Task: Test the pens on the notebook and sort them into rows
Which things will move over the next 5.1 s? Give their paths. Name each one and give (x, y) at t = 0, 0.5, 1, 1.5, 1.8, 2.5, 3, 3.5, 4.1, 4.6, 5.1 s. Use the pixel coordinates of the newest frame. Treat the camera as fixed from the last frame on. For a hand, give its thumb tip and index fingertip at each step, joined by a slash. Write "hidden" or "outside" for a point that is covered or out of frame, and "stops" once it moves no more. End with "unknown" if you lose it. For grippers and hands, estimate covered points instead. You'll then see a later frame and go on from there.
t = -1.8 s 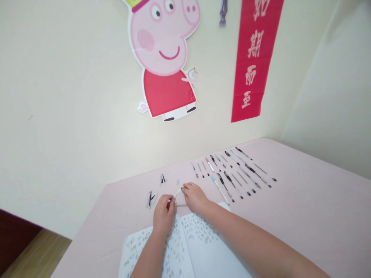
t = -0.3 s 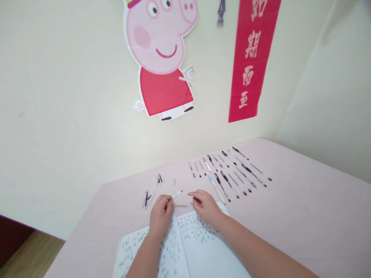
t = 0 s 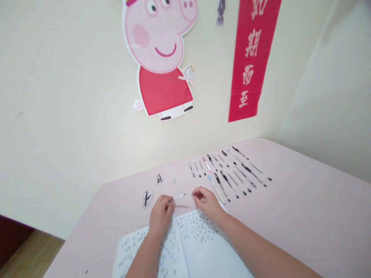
white pen: (178, 197) (181, 198) (182, 199) (182, 199) stops
right hand: (195, 198)/(193, 197) (195, 197)/(192, 198) (193, 199)/(189, 199) (193, 200)/(190, 200) (193, 199)/(190, 200) (193, 196)/(194, 201) (193, 198)/(194, 202) (193, 197)/(194, 203) (193, 199)/(193, 201) (193, 199)/(194, 202) (194, 201)/(194, 205)

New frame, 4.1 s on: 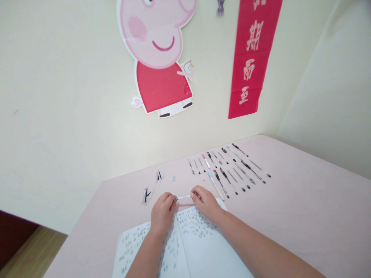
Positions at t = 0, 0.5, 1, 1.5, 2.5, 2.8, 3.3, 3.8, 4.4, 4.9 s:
white pen: (183, 197) (183, 197) (184, 198) (184, 195) (194, 197) (202, 193) (196, 204) (198, 216) (197, 218) (197, 219)
left hand: (174, 201)/(177, 201) (174, 201)/(177, 201) (174, 200)/(177, 201) (174, 200)/(176, 201) (177, 198)/(180, 200) (177, 202)/(180, 202) (170, 219)/(172, 220) (170, 230)/(182, 228) (172, 232)/(184, 233) (172, 232)/(184, 233)
right hand: (193, 195)/(192, 198) (192, 196)/(193, 199) (193, 197)/(193, 201) (192, 198)/(188, 192) (196, 195)/(192, 191) (194, 194)/(189, 190) (186, 219)/(186, 218) (192, 232)/(189, 233) (195, 232)/(190, 235) (196, 232)/(191, 235)

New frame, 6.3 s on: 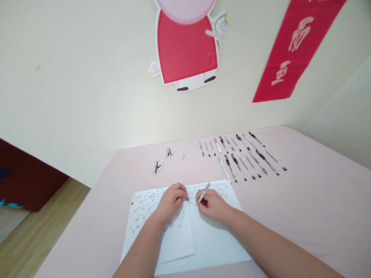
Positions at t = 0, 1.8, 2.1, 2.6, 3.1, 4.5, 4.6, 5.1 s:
white pen: (203, 193) (216, 185) (214, 183) (207, 178) (207, 176) (203, 176) (203, 176) (200, 176)
small light blue pen cap: (183, 157) (183, 157) (183, 157) (183, 157) hidden (189, 162) stops
left hand: (179, 199)/(190, 203) (180, 199)/(189, 201) (179, 189)/(188, 189) (181, 159)/(183, 155) (184, 156)/(186, 155) (189, 159)/(187, 160) stops
right hand: (202, 205)/(197, 206) (207, 181)/(202, 178) (207, 180)/(206, 182) (204, 180)/(200, 173) (206, 178)/(200, 177) (206, 180)/(198, 176) (206, 180)/(198, 176) (203, 183)/(195, 176)

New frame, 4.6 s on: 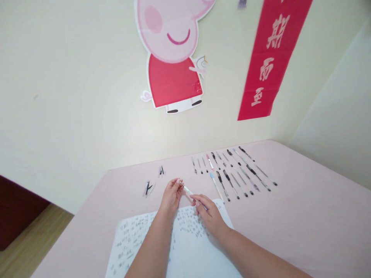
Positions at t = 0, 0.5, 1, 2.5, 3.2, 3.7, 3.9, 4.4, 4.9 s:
white pen: (194, 198) (191, 198) (186, 201) (188, 197) (206, 187) (207, 185) (206, 185) (207, 186) (208, 188)
small light blue pen cap: (181, 182) (182, 184) (182, 187) (184, 182) (204, 178) stops
left hand: (181, 179)/(179, 180) (182, 181)/(179, 180) (182, 181)/(180, 180) (183, 182)/(180, 177) (195, 202)/(203, 202) (193, 204)/(202, 204) (194, 204)/(203, 205) (195, 203)/(203, 203) (191, 193)/(194, 191)
right hand: (197, 203)/(189, 198) (194, 206)/(186, 198) (189, 218)/(185, 196) (189, 216)/(185, 205) (209, 203)/(206, 201) (214, 201)/(210, 201) (214, 201)/(210, 201) (214, 200)/(209, 200) (193, 230)/(190, 232)

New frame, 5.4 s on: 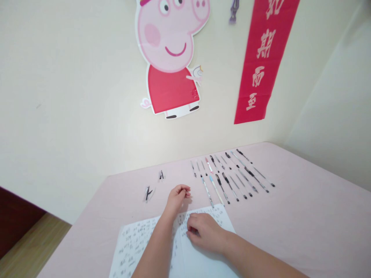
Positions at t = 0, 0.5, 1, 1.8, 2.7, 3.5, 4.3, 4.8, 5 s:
clear pen barrel: (152, 195) hidden hidden hidden (168, 197) (167, 200) (162, 196) stops
black pen part: (148, 193) (151, 191) (154, 190) (172, 191) stops
left hand: (187, 191)/(189, 189) (160, 191)/(158, 184) (154, 194)/(155, 189) (174, 192)/(174, 188) (170, 199)/(171, 191) (168, 198)/(161, 191) (163, 197)/(159, 192) stops
right hand: (190, 234)/(190, 235) (191, 233)/(190, 235) (191, 232)/(190, 235) (192, 232)/(191, 235) (191, 232)/(191, 235) (190, 226)/(186, 230) (175, 195)/(173, 197) stops

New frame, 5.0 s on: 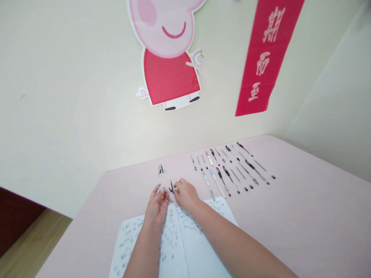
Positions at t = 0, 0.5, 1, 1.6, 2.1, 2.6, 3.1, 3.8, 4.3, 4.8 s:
clear pen barrel: (162, 191) (165, 190) (167, 190) (171, 189) (172, 192) (162, 188) (160, 189) (161, 189) (164, 189) (166, 192)
left hand: (164, 191)/(160, 186) (166, 191)/(162, 185) (168, 192)/(164, 185) (172, 191)/(168, 187) (176, 194)/(177, 190) (164, 189)/(164, 188) (164, 190)/(162, 189) (165, 191)/(162, 190) (167, 190)/(164, 190) (169, 192)/(168, 190)
right hand: (176, 190)/(174, 189) (179, 190)/(178, 186) (178, 189)/(178, 189) (180, 187)/(178, 188) (181, 185)/(178, 188) (181, 189)/(175, 185) (173, 201)/(166, 195) (173, 200)/(169, 203) (177, 192)/(170, 189) (180, 188)/(173, 183)

